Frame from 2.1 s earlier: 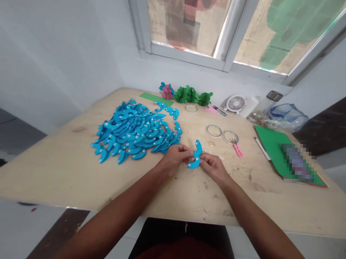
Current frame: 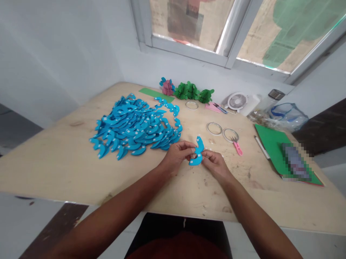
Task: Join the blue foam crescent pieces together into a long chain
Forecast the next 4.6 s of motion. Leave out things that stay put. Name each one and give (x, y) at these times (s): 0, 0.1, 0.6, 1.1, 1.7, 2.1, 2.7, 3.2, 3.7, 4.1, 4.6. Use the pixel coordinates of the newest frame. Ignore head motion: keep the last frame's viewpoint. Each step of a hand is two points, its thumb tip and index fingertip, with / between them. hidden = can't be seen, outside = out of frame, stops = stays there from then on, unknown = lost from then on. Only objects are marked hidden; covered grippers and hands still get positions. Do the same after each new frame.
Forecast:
blue foam double-crescent piece: (198, 152) (198, 152) (198, 152) (199, 154) (201, 155) (203, 155) (202, 156) (202, 155) (200, 156) (201, 160) (201, 160)
left hand: (197, 150)/(196, 148) (197, 150)/(196, 149) (197, 150)/(196, 148) (199, 152)/(198, 150) (200, 154)/(199, 152) (202, 158)/(202, 149) (203, 159)/(202, 152) (202, 159)/(201, 150) (201, 156)/(199, 156) (203, 160)/(200, 159) (202, 160)/(200, 159)
right hand: (199, 157)/(197, 163) (199, 158)/(197, 162) (200, 158)/(197, 162) (202, 153)/(202, 162) (203, 152)/(204, 162) (204, 152)/(205, 160) (204, 153)/(203, 159) (204, 153)/(204, 161) (203, 154)/(204, 163) (204, 152)/(202, 157) (204, 153)/(203, 158)

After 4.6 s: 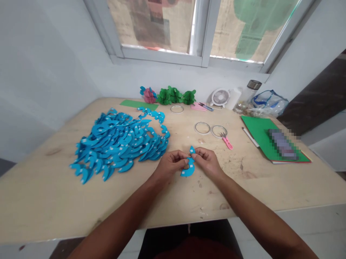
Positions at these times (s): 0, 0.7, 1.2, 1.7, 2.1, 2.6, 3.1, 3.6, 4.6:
blue foam double-crescent piece: (190, 162) (191, 162) (191, 162) (192, 164) (188, 158) (187, 156) (186, 153) (192, 147) (192, 146)
left hand: (191, 162)/(189, 161) (190, 163)/(191, 163) (189, 164)/(191, 162) (191, 165)/(193, 165) (187, 157)/(186, 157) (186, 156)/(185, 156) (184, 153)/(183, 151) (189, 161)/(189, 153) (190, 159)/(191, 154)
right hand: (192, 155)/(192, 160) (193, 153)/(191, 155) (193, 153)/(191, 155) (194, 151)/(193, 156) (189, 155)/(193, 163) (187, 159)/(192, 165) (186, 159)/(191, 166) (193, 153)/(193, 159) (192, 153)/(195, 161)

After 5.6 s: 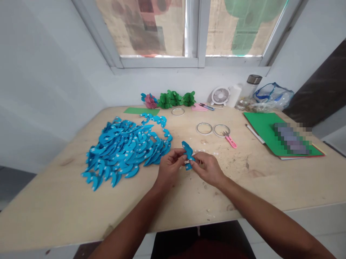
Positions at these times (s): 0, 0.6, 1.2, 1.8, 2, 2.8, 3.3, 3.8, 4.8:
blue foam double-crescent piece: (189, 155) (192, 164) (190, 166) (190, 166) (189, 168) (188, 168) (190, 164) (192, 161) (191, 152)
left hand: (188, 157)/(188, 155) (190, 160)/(191, 158) (187, 158)/(189, 159) (187, 158)/(190, 158) (187, 158)/(189, 159) (185, 158)/(188, 159) (181, 154)/(183, 155) (191, 162)/(192, 160) (189, 158)/(191, 160)
right hand: (191, 162)/(195, 168) (195, 159)/(193, 163) (194, 161)/(191, 164) (194, 162)/(191, 165) (193, 163)/(191, 167) (191, 163)/(188, 167) (194, 157)/(193, 161) (196, 154)/(194, 156) (193, 159)/(194, 162)

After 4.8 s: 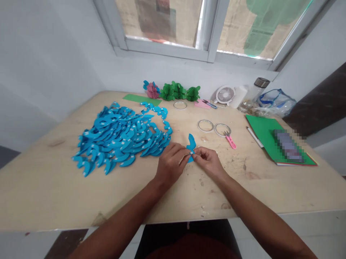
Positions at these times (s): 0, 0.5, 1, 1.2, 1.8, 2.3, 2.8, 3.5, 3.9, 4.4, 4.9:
left hand: (189, 154)/(191, 156) (190, 154)/(191, 158) (189, 155)/(191, 159) (189, 154)/(190, 160) (185, 152)/(187, 157) (182, 150)/(185, 153) (180, 148)/(183, 153) (189, 152)/(188, 155) (191, 154)/(190, 155) (192, 161)/(194, 156) (195, 161)/(198, 154)
right hand: (193, 156)/(193, 158) (193, 158)/(193, 161) (193, 159)/(193, 162) (193, 159)/(194, 162) (193, 157)/(194, 161) (194, 155)/(196, 158) (193, 155)/(194, 156) (191, 157)/(192, 160) (193, 153)/(198, 161) (198, 148)/(200, 155) (194, 151)/(198, 159)

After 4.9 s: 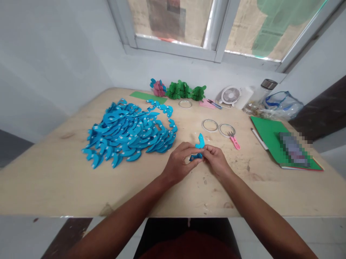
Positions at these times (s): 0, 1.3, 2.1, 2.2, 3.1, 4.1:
blue foam double-crescent piece: (200, 147) (199, 152) (201, 152) (201, 152) (191, 142) (198, 141)
left hand: (200, 159)/(202, 153) (200, 160)/(202, 158) (200, 160)/(202, 158) (200, 161)/(202, 158) (193, 149)/(194, 146) (193, 153)/(194, 154)

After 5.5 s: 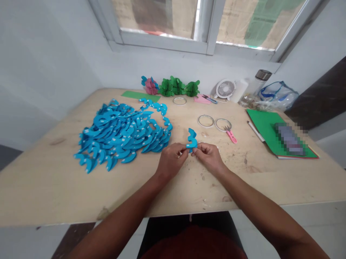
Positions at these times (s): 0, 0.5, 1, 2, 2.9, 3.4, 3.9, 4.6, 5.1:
left hand: (186, 150)/(191, 153) (188, 149)/(192, 149) (187, 150)/(193, 147) (188, 148)/(191, 151) (193, 154)/(191, 156) (189, 151)/(192, 150) (188, 150)/(191, 153) (183, 146)/(184, 152) (184, 147)/(186, 152)

